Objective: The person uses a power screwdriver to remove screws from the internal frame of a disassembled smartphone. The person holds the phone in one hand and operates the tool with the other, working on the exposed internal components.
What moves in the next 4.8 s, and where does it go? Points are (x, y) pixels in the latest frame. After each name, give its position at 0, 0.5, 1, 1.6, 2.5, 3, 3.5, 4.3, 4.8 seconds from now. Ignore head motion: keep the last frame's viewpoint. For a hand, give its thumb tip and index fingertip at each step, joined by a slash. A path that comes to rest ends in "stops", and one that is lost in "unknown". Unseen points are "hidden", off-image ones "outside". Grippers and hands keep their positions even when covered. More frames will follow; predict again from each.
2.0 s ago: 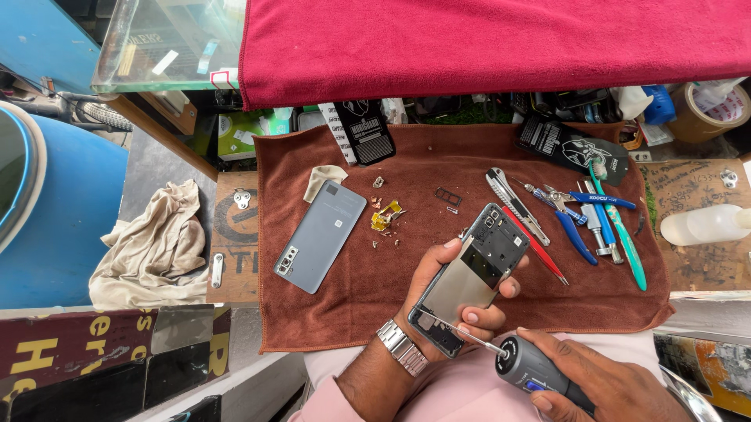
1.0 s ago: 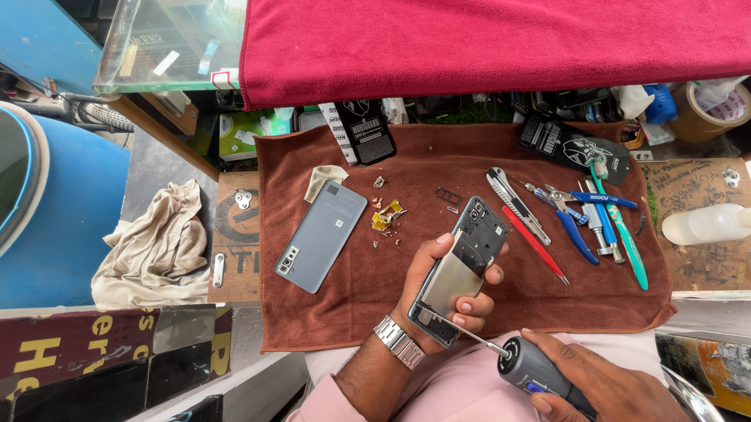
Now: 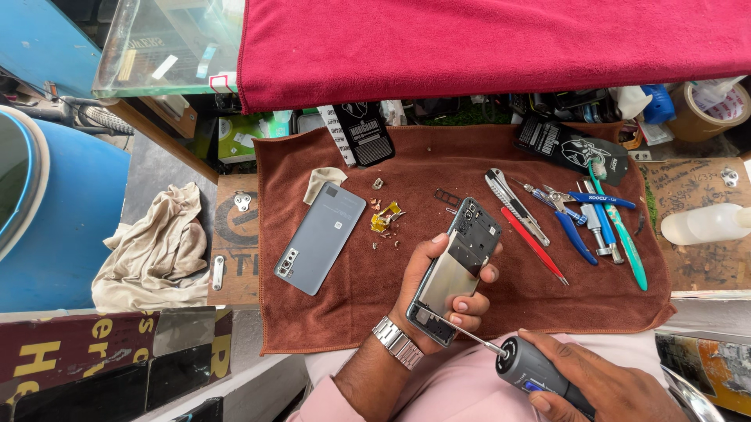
opened smartphone with exposed battery: (454, 273) (422, 257) (424, 258) (445, 268) (445, 266) (447, 271) (457, 275) (444, 267) (442, 266)
left hand: (442, 236)/(494, 248) (400, 232)/(431, 225) (400, 230)/(433, 226) (426, 233)/(479, 236) (427, 230)/(479, 236) (431, 235)/(486, 240) (439, 238)/(496, 244) (424, 234)/(475, 234) (422, 233)/(472, 233)

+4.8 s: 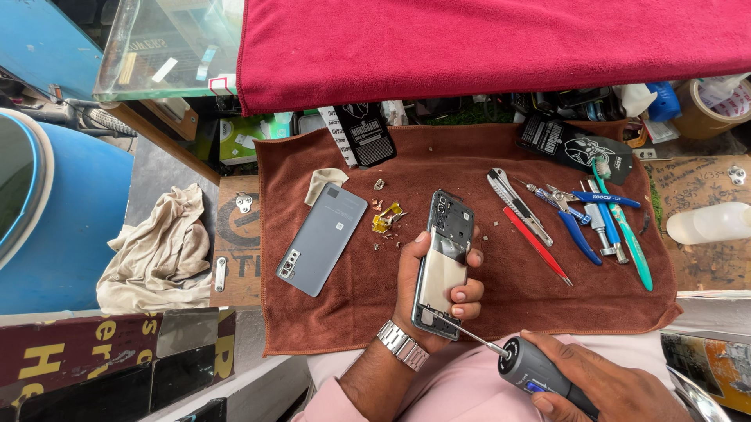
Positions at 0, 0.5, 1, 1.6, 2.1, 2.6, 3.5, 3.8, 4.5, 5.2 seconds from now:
opened smartphone with exposed battery: (444, 266) (438, 263) (439, 263) (440, 264) (450, 270) (450, 270) (452, 273) (450, 272) (459, 278) (459, 277)
left hand: (423, 233)/(473, 233) (414, 234)/(456, 230) (418, 233)/(462, 228) (420, 232)/(469, 230) (430, 239)/(484, 235) (430, 237)/(483, 236) (433, 239)/(486, 237) (432, 237)/(487, 238) (440, 240)/(503, 246) (441, 242)/(500, 246)

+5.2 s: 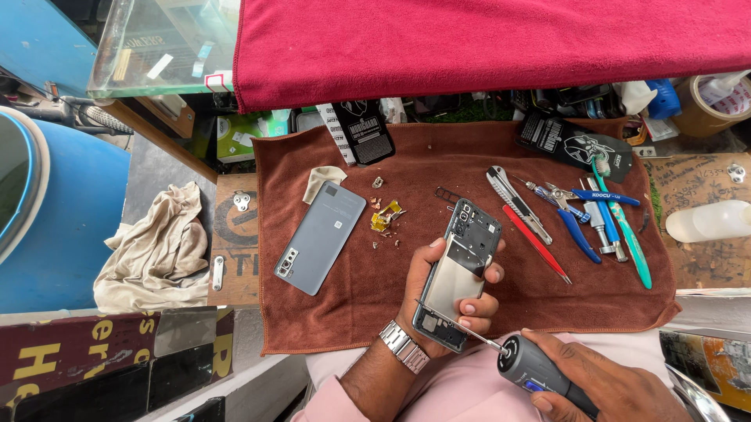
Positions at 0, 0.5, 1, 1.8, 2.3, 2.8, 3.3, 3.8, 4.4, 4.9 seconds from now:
left hand: (440, 240)/(499, 244) (436, 237)/(494, 241) (431, 235)/(490, 239) (437, 239)/(497, 243) (434, 237)/(496, 242) (433, 238)/(494, 243) (436, 240)/(499, 245) (442, 242)/(500, 248) (451, 247)/(511, 257) (447, 246)/(509, 255)

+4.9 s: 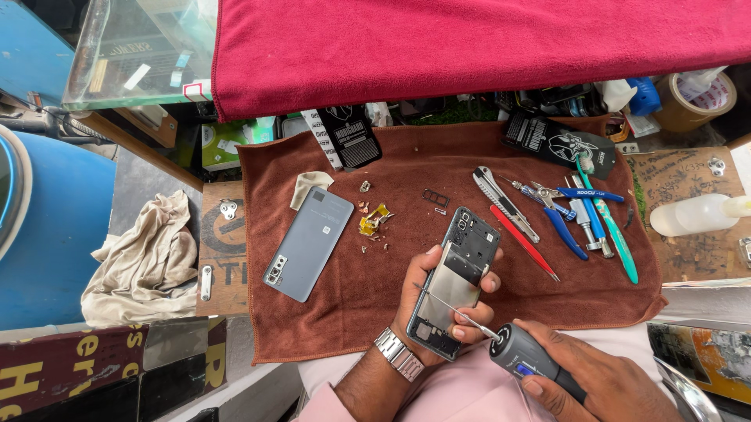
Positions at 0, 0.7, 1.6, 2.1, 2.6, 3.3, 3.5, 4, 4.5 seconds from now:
left hand: (436, 246)/(497, 253) (427, 244)/(492, 247) (418, 237)/(497, 249) (436, 246)/(501, 253) (442, 249)/(506, 259) stops
right hand: (532, 379)/(525, 324) (532, 374)/(528, 325) (532, 376)/(527, 324) (533, 373)/(529, 322) (534, 368)/(530, 320) stops

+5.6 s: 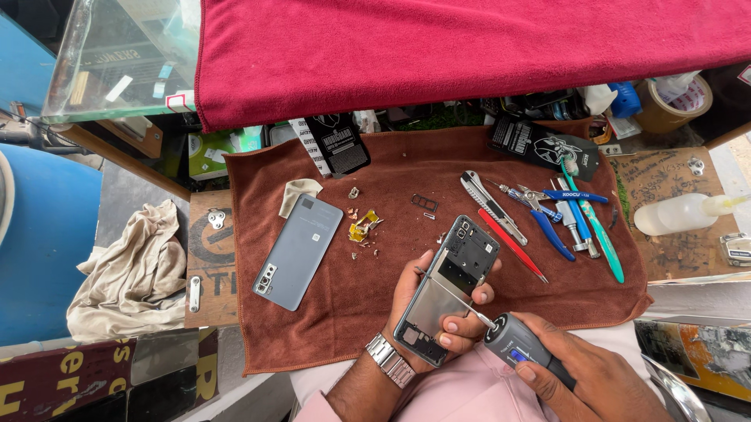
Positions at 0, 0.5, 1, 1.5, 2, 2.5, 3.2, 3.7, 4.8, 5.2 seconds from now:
opened smartphone with exposed battery: (447, 291) (445, 291) (443, 291) (440, 287) (443, 289) (448, 294) (459, 302) (457, 299) (449, 293) (447, 292)
left hand: (430, 251)/(496, 262) (432, 253)/(496, 262) (427, 254)/(495, 262) (423, 251)/(490, 260) (428, 253)/(491, 260) (438, 257)/(498, 266) (444, 267)/(509, 280) (442, 264)/(509, 278) (428, 256)/(500, 270) (428, 255)/(497, 265)
right hand: (523, 360)/(518, 316) (525, 363)/(518, 316) (525, 363)/(519, 317) (526, 361)/(521, 316) (526, 358)/(523, 315) (528, 357)/(522, 314) (530, 354)/(527, 308) (532, 352)/(528, 307) stops

